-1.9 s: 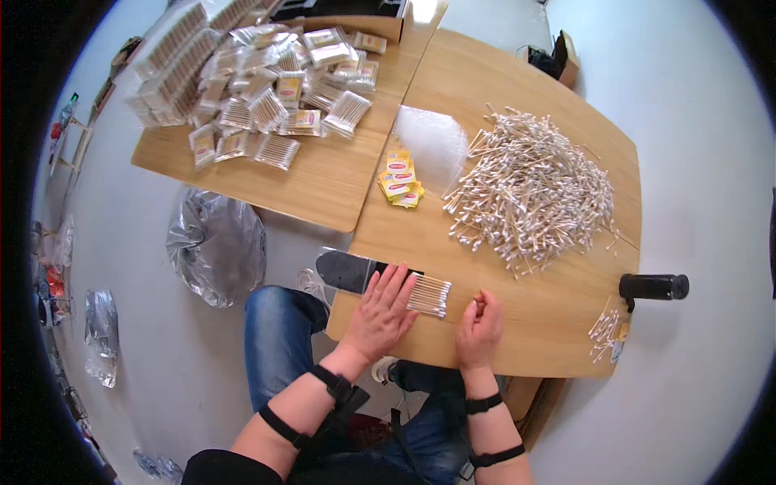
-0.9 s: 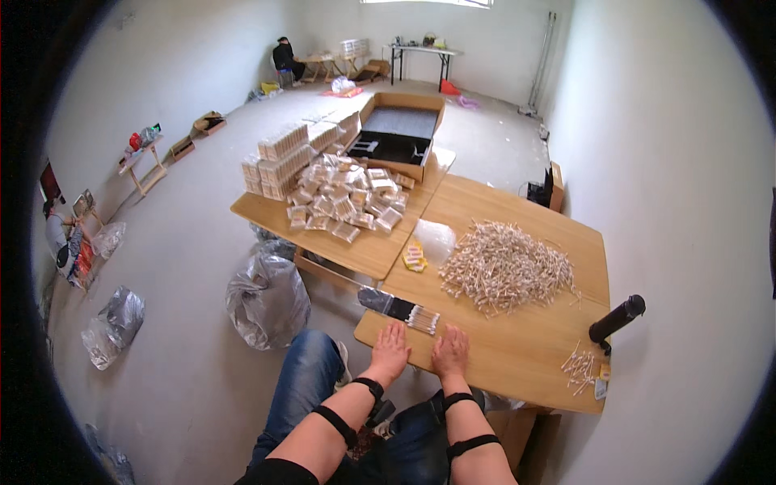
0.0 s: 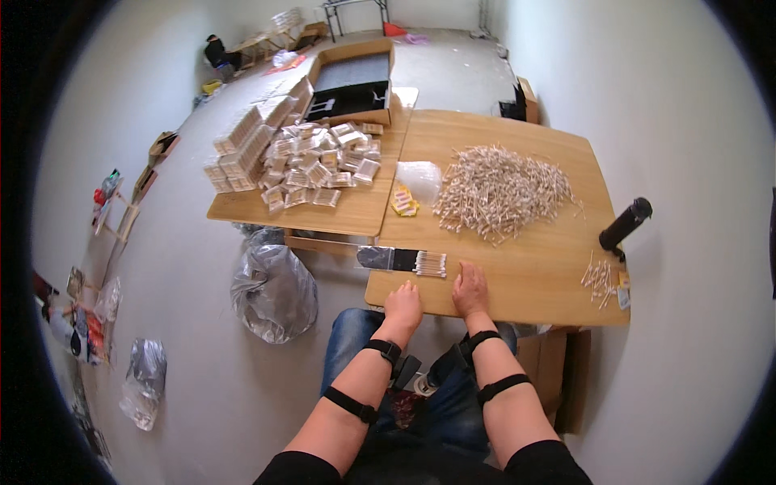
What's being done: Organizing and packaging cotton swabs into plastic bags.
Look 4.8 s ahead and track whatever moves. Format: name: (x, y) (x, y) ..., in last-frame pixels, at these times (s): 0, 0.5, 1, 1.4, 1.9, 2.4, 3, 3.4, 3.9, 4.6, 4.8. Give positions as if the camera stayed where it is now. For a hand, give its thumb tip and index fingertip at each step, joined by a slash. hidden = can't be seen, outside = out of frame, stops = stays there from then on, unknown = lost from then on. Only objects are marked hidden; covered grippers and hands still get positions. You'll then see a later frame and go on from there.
left hand: (415, 300)/(414, 292) (428, 306)/(426, 297) (431, 307)/(427, 295) (427, 303)/(422, 292) (418, 303)/(412, 292) (414, 302)/(406, 295) (423, 299)/(417, 303) (429, 281)/(419, 293) (435, 270)/(425, 244) (444, 272)/(430, 250) (444, 270)/(430, 248)
right hand: (459, 278)/(462, 264) (469, 283)/(470, 267) (467, 289)/(471, 273) (459, 288)/(466, 268) (451, 289)/(459, 270) (446, 287)/(454, 269) (449, 290)/(459, 270) (450, 291)/(465, 268) (439, 278)/(454, 250) (439, 273)/(443, 252) (440, 271)/(443, 250)

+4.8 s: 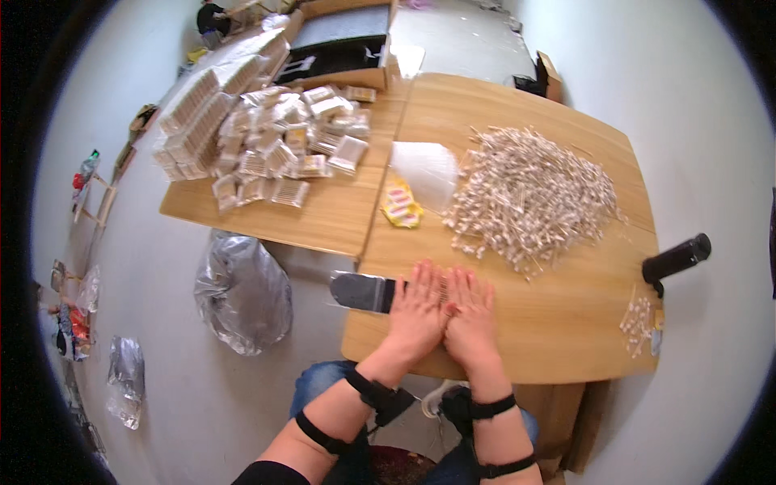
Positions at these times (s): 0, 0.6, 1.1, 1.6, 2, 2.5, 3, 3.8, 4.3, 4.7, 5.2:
right hand: (450, 305)/(454, 274) (451, 306)/(458, 275) (457, 308)/(469, 277) (456, 306)/(469, 276) (458, 309)/(470, 280) (485, 304)/(478, 287) (482, 310)/(472, 303) (479, 306)/(469, 300) (476, 303)/(467, 295) stops

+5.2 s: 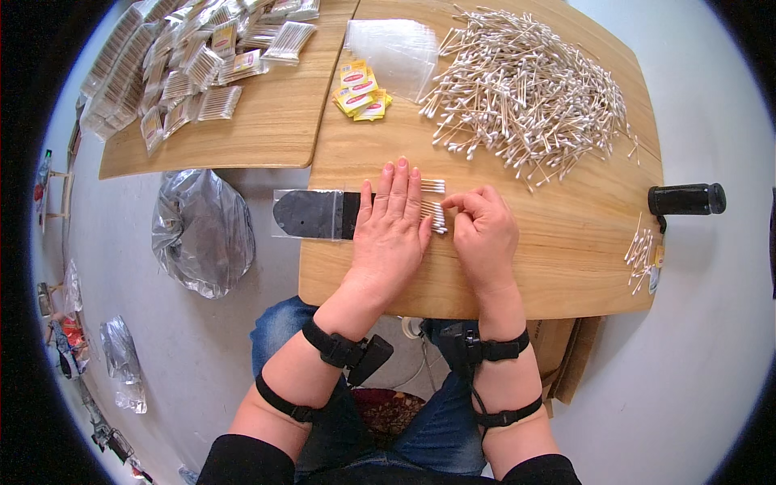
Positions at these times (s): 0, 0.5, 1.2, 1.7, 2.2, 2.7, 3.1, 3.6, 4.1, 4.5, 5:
row of cotton swabs: (424, 207) (427, 206) (430, 205) (418, 205) (386, 211) (363, 206) (348, 208) (352, 211) (347, 211) (341, 210) (337, 212)
small clear plastic bag: (307, 215) (307, 215) (307, 215) (307, 215) (310, 206) (312, 211) (321, 210) (338, 211) (339, 211) (333, 211) (328, 212)
right hand: (464, 214)/(451, 200) (463, 207)/(451, 195) (447, 219)/(444, 185) (423, 228)/(431, 184) (403, 232)/(397, 188) (380, 228)/(375, 184) (348, 239)/(360, 185) (345, 261)/(374, 195) (347, 245)/(386, 180) (331, 245)/(376, 182) (325, 247)/(358, 183)

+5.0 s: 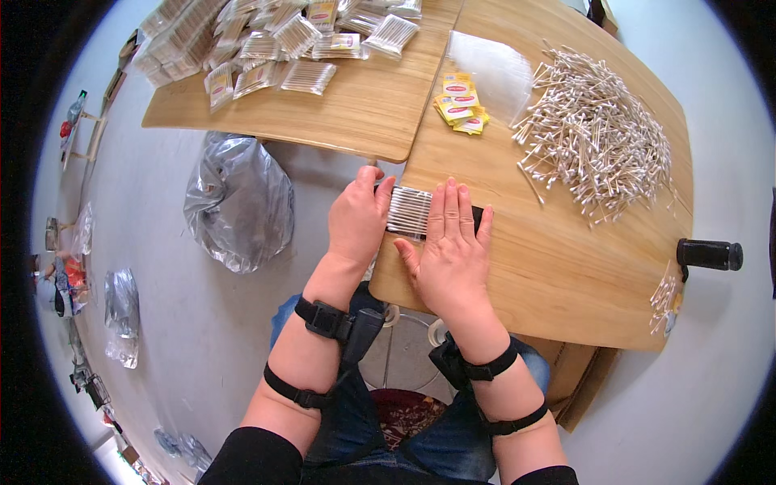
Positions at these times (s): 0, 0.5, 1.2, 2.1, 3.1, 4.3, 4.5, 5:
small bunch of cotton swabs: hidden hidden (532, 203) (539, 210) (520, 232) (515, 239) stops
left hand: (390, 178)/(378, 179) (376, 174)/(370, 169) (483, 204)/(491, 185) (504, 251)/(503, 245) (493, 229)/(489, 225) (498, 228)/(495, 221) (498, 228)/(498, 219) (500, 231)/(502, 226)
right hand: (398, 244)/(443, 190) (464, 212)/(499, 170) (537, 236)/(545, 217) (552, 227)/(565, 216) (553, 235)/(557, 233) (536, 238)/(540, 238) (538, 233)/(545, 233) (540, 226)/(549, 227)

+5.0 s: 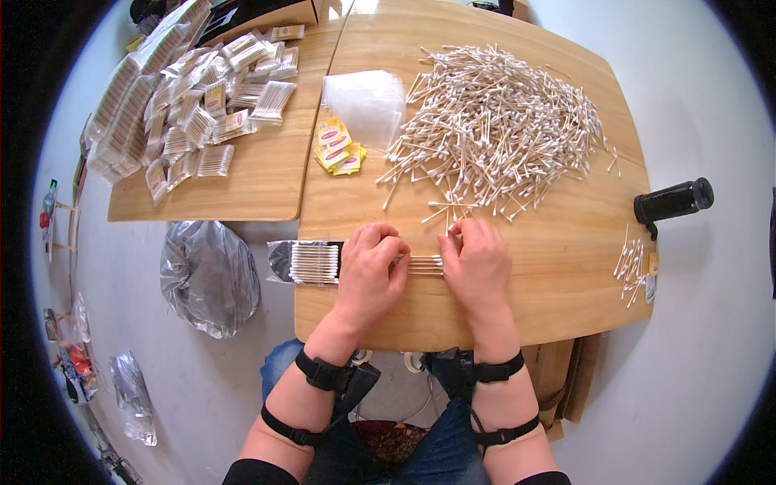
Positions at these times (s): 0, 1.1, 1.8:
right hand: (448, 239)/(458, 237) (443, 238)/(448, 235) (460, 250)/(466, 236)

